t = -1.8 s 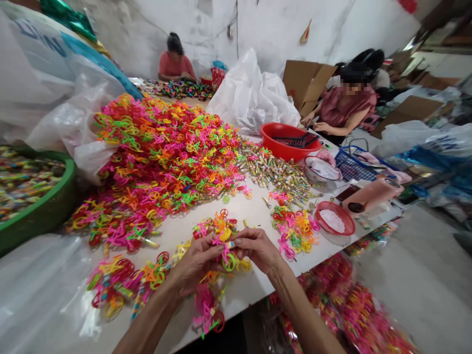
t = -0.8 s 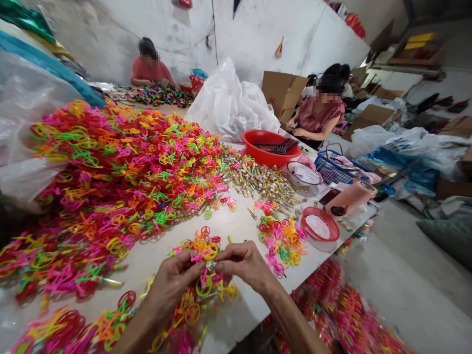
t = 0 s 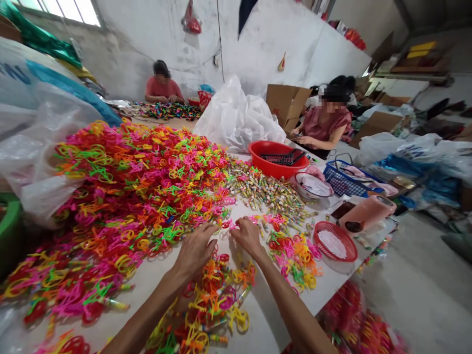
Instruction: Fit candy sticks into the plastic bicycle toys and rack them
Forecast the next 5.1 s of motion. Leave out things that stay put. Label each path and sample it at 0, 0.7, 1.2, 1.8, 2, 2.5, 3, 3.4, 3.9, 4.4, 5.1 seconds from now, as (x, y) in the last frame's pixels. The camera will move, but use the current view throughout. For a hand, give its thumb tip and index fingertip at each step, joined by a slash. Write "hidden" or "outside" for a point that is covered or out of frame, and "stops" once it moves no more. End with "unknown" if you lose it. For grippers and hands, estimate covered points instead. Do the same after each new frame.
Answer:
pink bicycle toy with red and yellow wheels: hidden hidden (165, 318) outside outside outside outside outside outside outside outside
left hand: (216, 239)/(224, 228) (170, 257)/(177, 257) (167, 310)/(180, 301) outside outside/(162, 345) outside outside outside outside outside outside/(153, 349)
right hand: (233, 230)/(234, 227) (239, 203)/(236, 200) (190, 295)/(197, 281) outside (187, 332)/(189, 318) outside/(181, 340) outside outside outside outside outside

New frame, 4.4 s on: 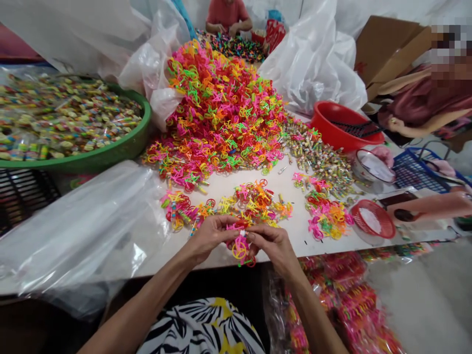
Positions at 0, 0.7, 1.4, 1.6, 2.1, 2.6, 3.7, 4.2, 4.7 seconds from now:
black plastic slotted rack: (26, 194) (26, 194) (26, 194) (26, 194) (26, 194) (26, 194) (26, 194) (10, 194) (105, 217)
pink bicycle toy with red and yellow wheels: (240, 238) (243, 215) (230, 206) hidden hidden hidden hidden hidden hidden
small heap of colorful bicycle toys: (252, 205) (252, 205) (244, 214) (243, 218) (221, 198) (221, 198) hidden hidden hidden
left hand: (245, 231)/(245, 223) (247, 209)/(242, 207) (236, 210)/(235, 203) (194, 224)/(193, 211) (222, 215)/(216, 194) (223, 211)/(221, 191) (2, 290)/(21, 267) outside unknown
right hand: (249, 235)/(246, 234) (253, 221)/(244, 221) (262, 212)/(261, 203) (270, 226)/(284, 211) (227, 201)/(244, 184) (279, 208)/(285, 198) unknown

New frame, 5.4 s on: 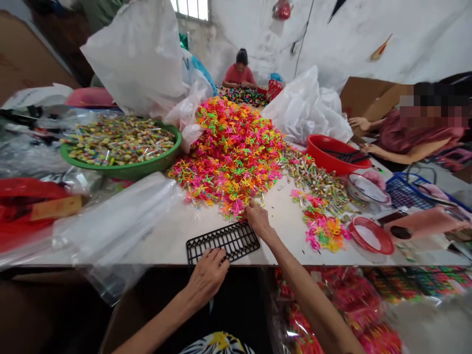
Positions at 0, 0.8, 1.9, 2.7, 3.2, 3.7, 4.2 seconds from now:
black plastic slotted rack: (223, 244) (238, 246) (238, 238) stops
pink bicycle toy with red wheel: hidden (234, 222) (205, 235) (206, 233) (207, 232) (206, 233) (208, 227)
orange bicycle toy: hidden hidden hidden (227, 222) (219, 229) (211, 259) (207, 258)
left hand: (224, 267)/(227, 264) (211, 240)/(215, 232) (209, 237)/(210, 231) (207, 233)/(211, 232) (205, 233)/(210, 233) (205, 233)/(210, 234) (202, 224)/(203, 211)
right hand: (249, 212)/(248, 213) (235, 229)/(237, 227) (233, 216)/(229, 216) (222, 232)/(226, 233) (214, 237)/(216, 238) (210, 259)/(208, 262) (268, 206)/(262, 206)

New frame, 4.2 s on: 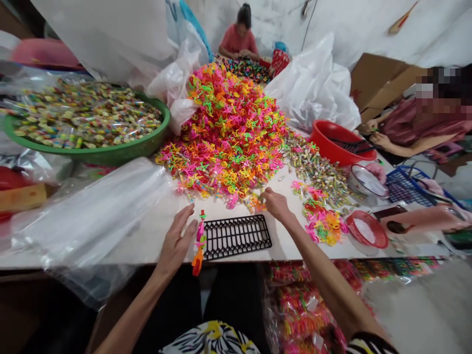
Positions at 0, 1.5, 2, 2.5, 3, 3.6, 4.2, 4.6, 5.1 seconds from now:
orange bicycle toy with yellow wheel: (257, 204) (239, 229) (219, 219) hidden hidden hidden hidden hidden hidden
yellow bicycle toy: hidden hidden hidden hidden hidden hidden (236, 227) (225, 243) (215, 247)
left hand: (197, 222)/(198, 206) (223, 216)/(229, 203) (212, 218)/(209, 201) (217, 220)/(222, 203) (219, 220)/(225, 207) (219, 219)/(221, 202) (220, 218)/(223, 202) (219, 219)/(222, 202) (218, 227)/(221, 211)
right hand: (269, 200)/(262, 199) (227, 238)/(231, 234) (216, 220)/(214, 224) (244, 202)/(244, 201) (262, 207)/(260, 206) (257, 195)/(255, 193) (226, 237)/(228, 232) (221, 247)/(215, 245) (245, 198)/(242, 195)

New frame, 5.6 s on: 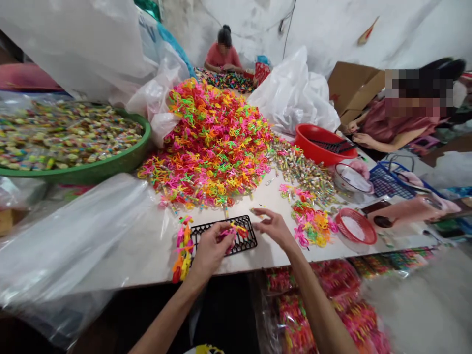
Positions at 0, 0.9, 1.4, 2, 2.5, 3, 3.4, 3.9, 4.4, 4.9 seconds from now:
pink bicycle toy with orange wheel: (233, 232) (235, 245) (234, 251) (214, 230) (202, 227) hidden hidden hidden hidden hidden
green bicycle toy with yellow wheel: hidden hidden hidden hidden hidden hidden (225, 224) (217, 243) (202, 255) (184, 273)
left hand: (238, 235)/(237, 231) (236, 243)/(228, 240) (237, 245)/(229, 242) (180, 227)/(186, 214) (189, 226)/(191, 208) (195, 230)/(202, 216) (195, 230)/(202, 215) (194, 230)/(203, 215) (195, 230)/(203, 214) (187, 241)/(197, 223)
right hand: (251, 227)/(250, 214) (250, 244)/(245, 244) (247, 252)/(241, 250) (210, 237)/(210, 236) (201, 231)/(200, 234) (214, 214)/(214, 214) (240, 228)/(240, 231) (218, 251)/(219, 248) (205, 258)/(198, 261) (250, 200)/(242, 195)

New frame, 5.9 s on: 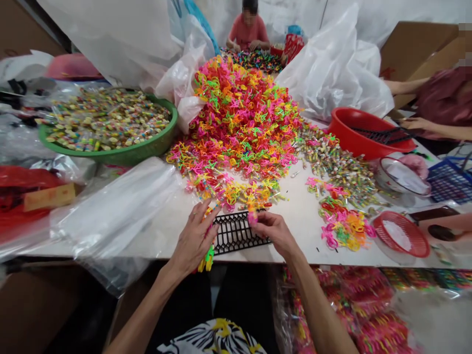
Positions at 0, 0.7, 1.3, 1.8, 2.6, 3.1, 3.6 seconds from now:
pink bicycle toy: (253, 216) (224, 219) hidden hidden hidden hidden hidden
orange bicycle toy with red wheel: hidden hidden (235, 215) (221, 217) (218, 213) (217, 217) (212, 221)
left hand: (215, 225)/(222, 208) (212, 226)/(217, 206) (213, 227)/(217, 207) (215, 226)/(219, 205) (214, 223)/(216, 201) (215, 224)/(218, 203) (211, 230)/(215, 210)
right hand: (253, 224)/(252, 221) (235, 223)/(234, 222) (224, 221)/(228, 219) (220, 216)/(217, 216) (223, 217)/(220, 219) (219, 221)/(214, 219) (222, 198)/(223, 199)

